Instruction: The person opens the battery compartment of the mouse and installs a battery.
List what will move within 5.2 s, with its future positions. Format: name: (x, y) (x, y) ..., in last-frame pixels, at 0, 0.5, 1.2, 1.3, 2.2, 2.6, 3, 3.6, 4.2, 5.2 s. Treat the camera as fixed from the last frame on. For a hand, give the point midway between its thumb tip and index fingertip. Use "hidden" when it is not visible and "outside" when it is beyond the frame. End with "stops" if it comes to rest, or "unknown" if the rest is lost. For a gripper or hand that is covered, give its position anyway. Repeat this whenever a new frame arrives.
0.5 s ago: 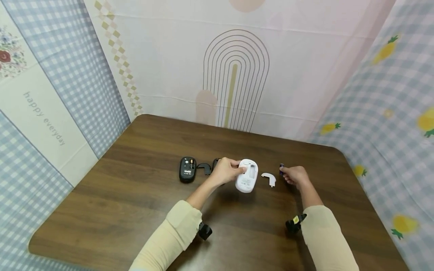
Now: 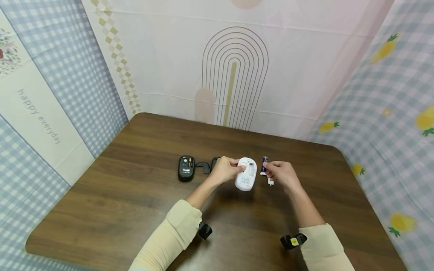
blue battery: (264, 165) (256, 164) (253, 166) (253, 166) stops
right hand: (266, 167) (257, 166) (255, 167) (255, 168) (258, 162) (254, 163) (253, 163) (252, 163) (251, 162) (252, 159)

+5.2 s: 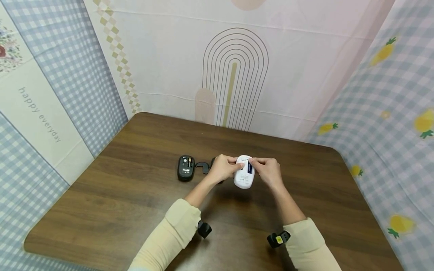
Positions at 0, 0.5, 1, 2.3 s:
left hand: (244, 162) (249, 163) (252, 165) (252, 171)
right hand: (252, 159) (264, 160) (279, 167) (284, 172)

